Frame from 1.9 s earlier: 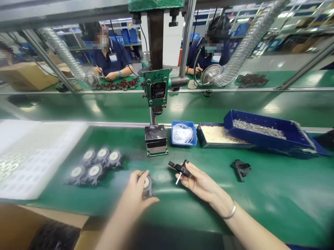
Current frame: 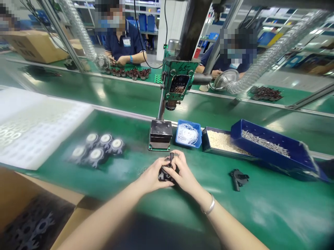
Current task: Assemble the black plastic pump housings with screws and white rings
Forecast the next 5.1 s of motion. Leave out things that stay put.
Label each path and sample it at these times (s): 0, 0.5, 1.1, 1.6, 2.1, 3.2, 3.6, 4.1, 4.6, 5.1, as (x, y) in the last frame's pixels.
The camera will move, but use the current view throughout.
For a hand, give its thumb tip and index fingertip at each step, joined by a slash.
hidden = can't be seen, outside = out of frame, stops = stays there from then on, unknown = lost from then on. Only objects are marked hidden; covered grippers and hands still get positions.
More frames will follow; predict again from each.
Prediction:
black pump cover with spout: (169, 168) (167, 147) (167, 119) (166, 120) (169, 139) (182, 179) (182, 179) (185, 176) (187, 177) (187, 177)
black pump housing with white rotor: (165, 176) (167, 156) (165, 127) (165, 127) (168, 146) (182, 187) (184, 186) (187, 185) stops
press lever with red knob: (218, 38) (218, 38) (228, 85) (215, 101) (285, 51) (237, 20) stops
left hand: (171, 184)/(169, 163) (174, 164)/(166, 144) (173, 132)/(166, 116) (171, 132)/(164, 117) (175, 154)/(169, 135) (176, 183)/(184, 173) (178, 185)/(185, 171) (179, 182)/(184, 167) (194, 176)/(201, 172) (173, 168)/(172, 167)
right hand: (166, 166)/(175, 170) (205, 110)/(211, 104) unknown

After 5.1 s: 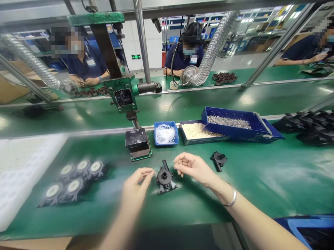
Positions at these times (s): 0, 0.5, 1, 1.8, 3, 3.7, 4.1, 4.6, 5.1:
left hand: (152, 173)/(153, 172) (155, 179)/(159, 179) (155, 184)/(157, 178) (155, 184)/(157, 176) (154, 184)/(155, 176) (156, 180)/(156, 172) (165, 180)/(167, 172) (156, 169)/(155, 167) (160, 167)/(164, 166)
right hand: (174, 168)/(175, 164) (174, 174)/(172, 175) (176, 181)/(172, 170) (201, 146)/(198, 139) (222, 112)/(223, 116) (200, 137)/(200, 138) (169, 179)/(166, 183) (175, 167)/(176, 163) (186, 165)/(185, 164)

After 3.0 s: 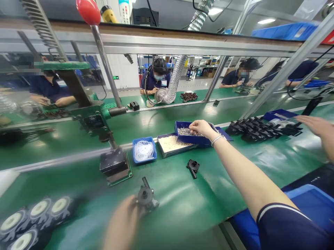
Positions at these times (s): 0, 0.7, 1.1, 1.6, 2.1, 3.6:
left hand: (134, 208)/(135, 198) (134, 202)/(134, 193) (143, 199)/(144, 190) (133, 189)/(132, 187) (139, 186)/(142, 185) (148, 211)/(144, 189)
right hand: (188, 125)/(189, 128) (169, 149)/(171, 150) (145, 197)/(143, 202) (150, 183)/(151, 179) (162, 178)/(161, 178) (158, 209)/(145, 206)

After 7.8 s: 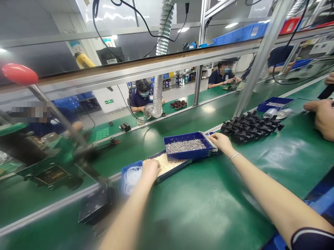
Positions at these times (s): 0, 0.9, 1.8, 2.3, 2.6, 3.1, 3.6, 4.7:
black pump cover with spout: hidden (163, 229) (163, 229) (166, 228) (168, 227) (172, 226) (139, 235) (141, 235)
thin white shaft: hidden (171, 172) outside outside outside (164, 215) (148, 242) outside
left hand: (162, 168)/(158, 170) (156, 176)/(154, 179) outside outside outside (172, 249)/(165, 218) (120, 233)/(135, 223) outside/(130, 229)
right hand: (207, 136)/(210, 139) (172, 175)/(170, 174) outside outside outside (165, 217)/(168, 223) (151, 245)/(153, 249) outside

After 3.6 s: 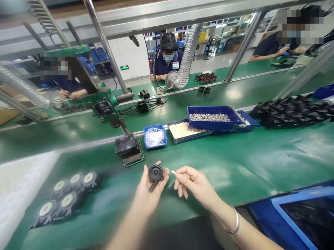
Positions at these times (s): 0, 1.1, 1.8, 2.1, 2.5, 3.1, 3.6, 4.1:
black pump cover with spout: (156, 174) (158, 174) (165, 181) (165, 168) (161, 168) (150, 173) (155, 180) (152, 176)
black pump housing with white rotor: (90, 181) (90, 181) (90, 181) (108, 182) (137, 183) (136, 184) (130, 185) (131, 187)
thin white shaft: (174, 172) (159, 179) (156, 196) (156, 179) (145, 177) hidden hidden hidden
left hand: (149, 165)/(159, 163) (156, 177)/(157, 164) (125, 190)/(125, 165) (106, 182)/(109, 168) (148, 191)/(141, 169) (145, 191)/(135, 167) (146, 193)/(140, 173) (147, 194)/(140, 176)
right hand: (177, 174)/(176, 178) (165, 183)/(164, 189) (159, 180)/(153, 178) (162, 168)/(158, 166) (148, 164)/(152, 165) (132, 174)/(135, 171) (136, 179)/(142, 177) (135, 181)/(141, 177)

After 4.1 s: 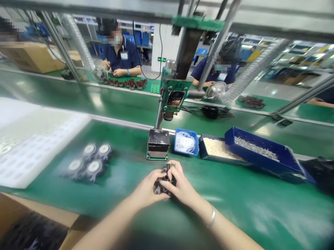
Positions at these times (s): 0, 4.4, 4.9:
black pump cover with spout: (167, 178) hidden (201, 192)
black pump housing with white rotor: (161, 187) hidden (207, 207)
right hand: (164, 181)/(171, 180) (232, 210)/(224, 202) (218, 191)/(217, 192)

